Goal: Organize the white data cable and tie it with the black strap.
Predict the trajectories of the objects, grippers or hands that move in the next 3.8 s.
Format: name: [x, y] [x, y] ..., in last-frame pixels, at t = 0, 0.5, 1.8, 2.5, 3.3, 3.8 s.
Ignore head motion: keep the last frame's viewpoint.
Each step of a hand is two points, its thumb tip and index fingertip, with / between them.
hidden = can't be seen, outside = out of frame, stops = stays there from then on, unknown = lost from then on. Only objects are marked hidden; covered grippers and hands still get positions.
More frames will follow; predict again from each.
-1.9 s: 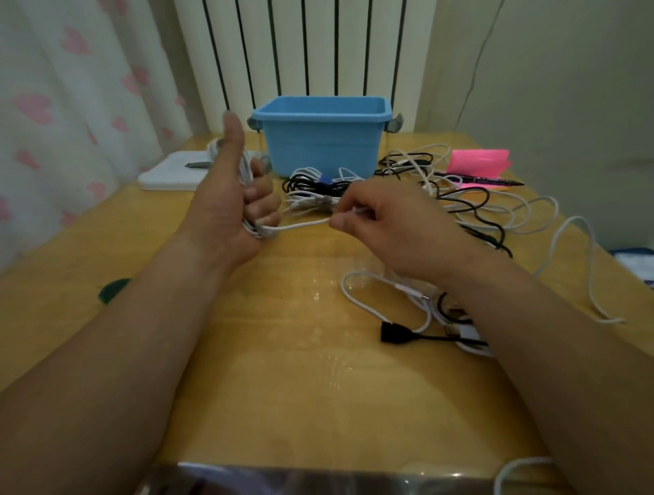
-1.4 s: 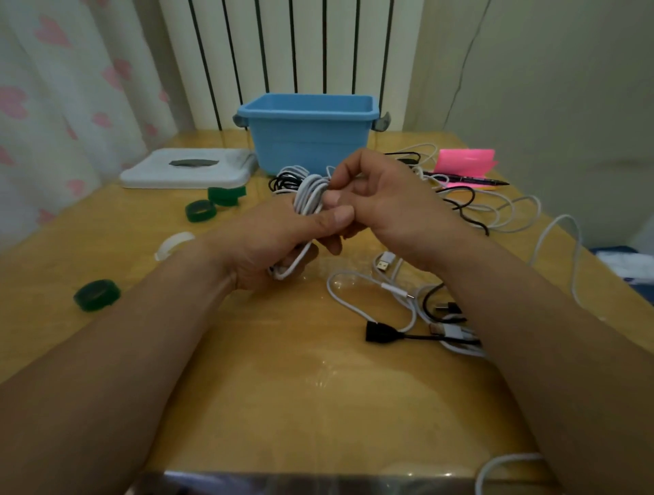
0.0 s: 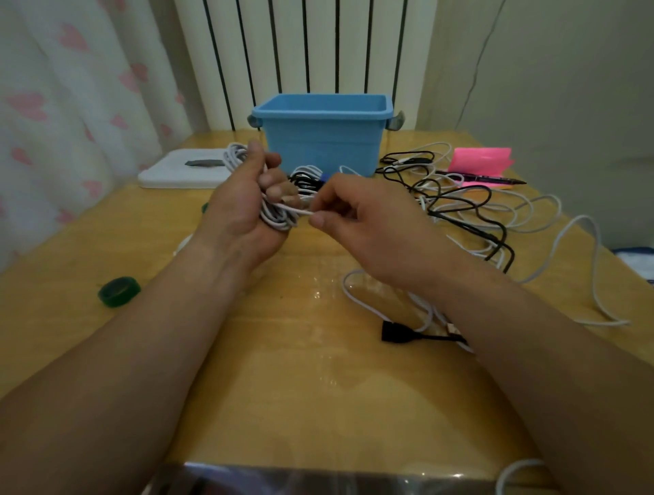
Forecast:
white data cable: [261, 192] [323, 205] [368, 168] [378, 196] [192, 106] [136, 112]
black strap: hidden hidden [230, 245] [230, 245] [239, 240] [244, 237]
left hand: [254, 144]/[272, 160] [361, 197]/[352, 224] [366, 190]/[361, 225] [387, 205]/[390, 198] [226, 108]/[247, 149] [177, 105]/[181, 140]
right hand: [313, 221]/[317, 218] [352, 208]/[349, 192] [345, 154]/[343, 161] [395, 89]/[376, 157] [279, 113]/[272, 144] [223, 253]/[230, 257]

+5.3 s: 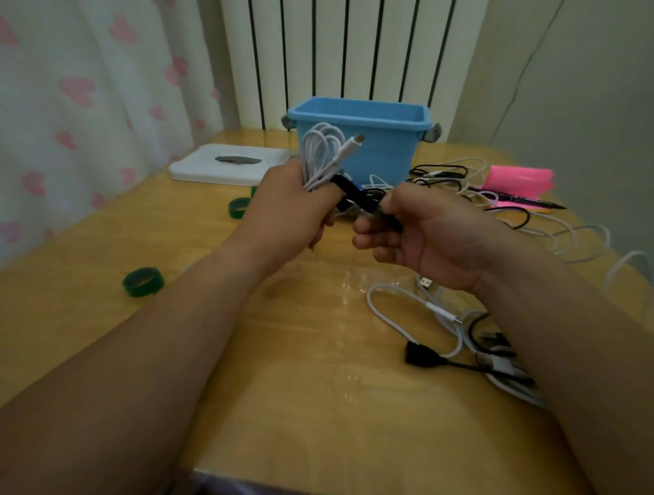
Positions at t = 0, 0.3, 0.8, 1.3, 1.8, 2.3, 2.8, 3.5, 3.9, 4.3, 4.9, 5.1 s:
white data cable: [322, 163] [324, 165] [310, 169] [331, 175] [330, 170] [360, 185] [357, 175] [348, 169] [354, 178] [388, 176] [378, 165] [375, 163]
black strap: [363, 199] [358, 205] [353, 189] [366, 217] [328, 191] [348, 190] [354, 181] [346, 162] [354, 170] [385, 183] [377, 168] [374, 164]
left hand: [336, 187]/[332, 197] [337, 182]/[334, 186] [336, 180]/[347, 169] [351, 203]/[352, 195] [347, 197]/[358, 217] [367, 241]/[366, 232] [340, 163]/[357, 199] [337, 158]/[352, 181] [347, 158]/[383, 190] [390, 211]/[381, 176] [379, 184]/[362, 177] [372, 182]/[362, 177]
right hand: [378, 208]/[363, 205] [379, 226]/[353, 221] [364, 192]/[364, 223] [361, 224]/[352, 227] [347, 195]/[332, 211] [356, 193]/[361, 224] [366, 179]/[350, 207] [363, 168]/[348, 194] [364, 172]/[356, 204] [389, 168]/[375, 180] [390, 173]/[371, 190] [389, 172]/[376, 192]

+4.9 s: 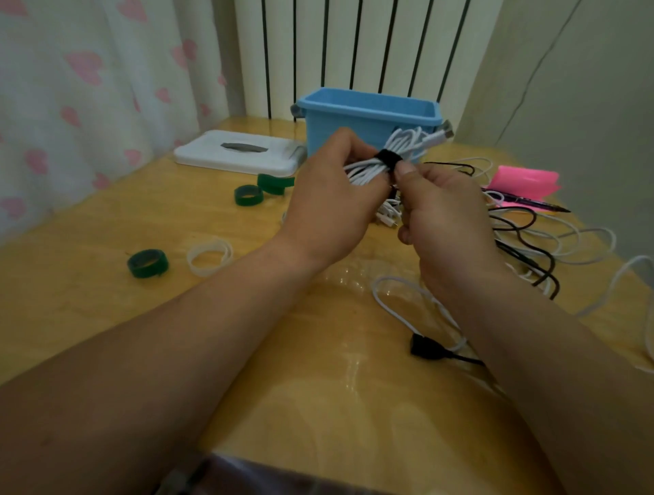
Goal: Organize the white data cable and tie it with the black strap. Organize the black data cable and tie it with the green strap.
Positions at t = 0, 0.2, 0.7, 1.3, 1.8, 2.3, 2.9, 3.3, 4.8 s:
white data cable: [390, 156] [388, 154] [380, 160] [378, 166] [379, 158] [389, 163] [408, 132] [347, 133] [364, 160]
black strap: [388, 159] [386, 156] [379, 158] [384, 155] [376, 155] [386, 158] [402, 132] [368, 134] [365, 170]
black data cable with wide socket: [437, 350] [437, 350] [437, 350] [437, 350] [437, 350] [437, 350] [437, 350] [437, 350] [493, 321]
left hand: [390, 175]/[374, 168] [384, 173]/[374, 168] [376, 155]/[375, 175] [377, 147]/[392, 199] [358, 147]/[367, 167] [373, 151]/[391, 188] [283, 122]/[302, 142] [297, 125]/[308, 140] [395, 202]/[384, 231]
right hand: [402, 165]/[383, 180] [402, 164]/[388, 183] [393, 168]/[383, 186] [389, 160]/[377, 182] [383, 168]/[370, 181] [392, 163]/[380, 178] [406, 123]/[412, 135] [361, 146]/[363, 147] [480, 315]/[487, 314]

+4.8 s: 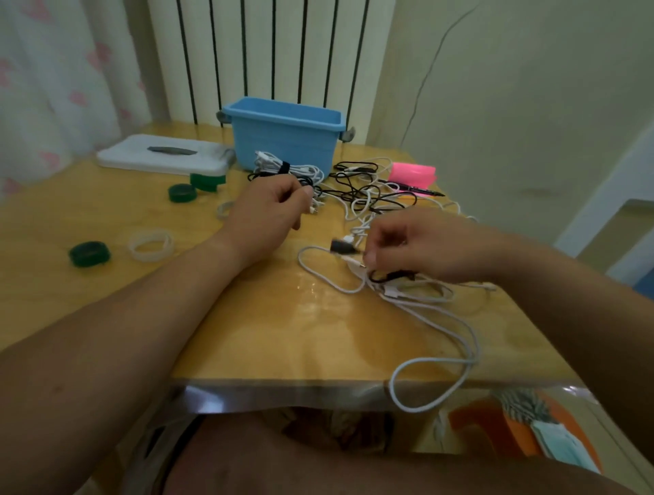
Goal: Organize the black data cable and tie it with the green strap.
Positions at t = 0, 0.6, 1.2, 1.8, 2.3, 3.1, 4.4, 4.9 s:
black data cable with wide socket: [368, 257] [336, 211] [295, 141] [307, 186] [300, 184] [291, 188] [264, 162] [282, 185]
black cable with USB plug: [396, 276] [350, 238] [333, 229] [330, 256] [329, 256] [328, 247] [320, 245] [320, 245]
left hand: [308, 189]/[302, 213] [310, 197]/[310, 149] [234, 141]/[251, 151] [317, 176]/[315, 165] [299, 146]/[330, 170] [316, 194]/[308, 193] [269, 142]/[295, 162] [305, 181]/[295, 179]
right hand: [369, 262]/[373, 262] [302, 178]/[305, 185] [346, 172]/[345, 168] [309, 191]/[299, 194] [305, 191]/[307, 206] [324, 181]/[321, 172] [305, 193]/[309, 186] [316, 195]/[318, 193]

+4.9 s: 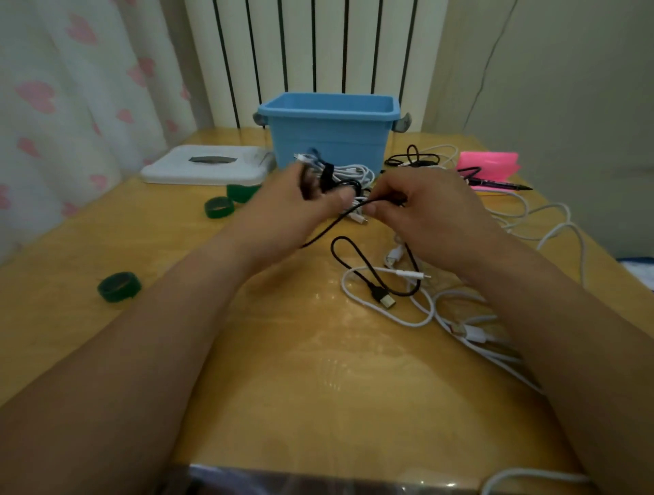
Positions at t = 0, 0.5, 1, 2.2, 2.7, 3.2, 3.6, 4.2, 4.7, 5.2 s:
black data cable with wide socket: [322, 199] [342, 204] [320, 181] [337, 187] [311, 170] [319, 179] [239, 161] [309, 187] [268, 171] [337, 187]
left hand: [351, 189]/[340, 186] [355, 205]/[352, 234] [361, 168]/[358, 194] [354, 187]/[354, 220] [335, 161]/[331, 206] [341, 160]/[362, 172] [254, 126]/[267, 145] [337, 168]/[335, 199] [275, 129]/[293, 142] [369, 210]/[370, 197]
right hand: [366, 205]/[369, 202] [355, 206]/[367, 198] [359, 191]/[352, 197] [371, 174]/[374, 172] [372, 172]/[370, 175] [354, 193]/[345, 180] [358, 199]/[362, 202] [365, 171]/[366, 186] [350, 207]/[353, 211] [374, 168]/[370, 171]

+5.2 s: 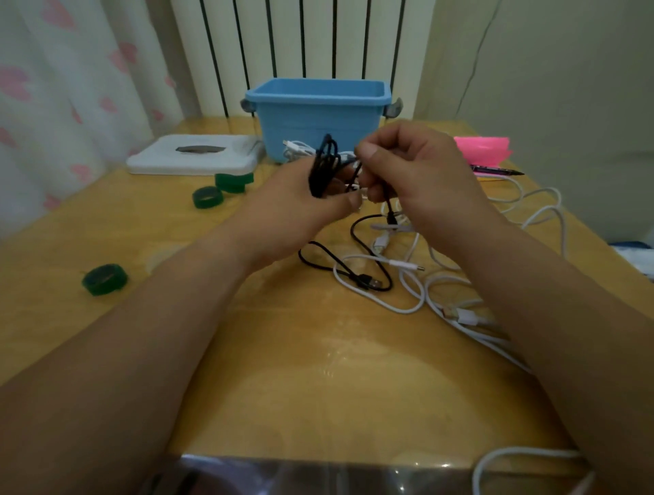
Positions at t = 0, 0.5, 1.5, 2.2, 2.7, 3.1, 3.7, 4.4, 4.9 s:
black data cable with wide socket: [327, 173] [312, 157] [366, 182] [239, 77] outside [192, 84] [314, 147] [323, 157] [285, 132]
green strap: [104, 279] [104, 279] [104, 279] [104, 279] [215, 208] [299, 155] [334, 191] [354, 158] [346, 156]
left hand: [360, 197]/[361, 184] [348, 160]/[326, 189] [379, 199]/[370, 188] [248, 93]/[266, 146] outside [225, 89]/[232, 127] [325, 164]/[327, 181] [333, 183]/[334, 193] [308, 162]/[309, 163]
right hand: [365, 153]/[361, 156] [352, 169]/[354, 170] [367, 137]/[380, 165] [327, 98]/[343, 152] [104, 275]/[89, 272] [294, 145]/[296, 160] [336, 203]/[334, 194] [361, 152]/[373, 155] [371, 152]/[364, 173]

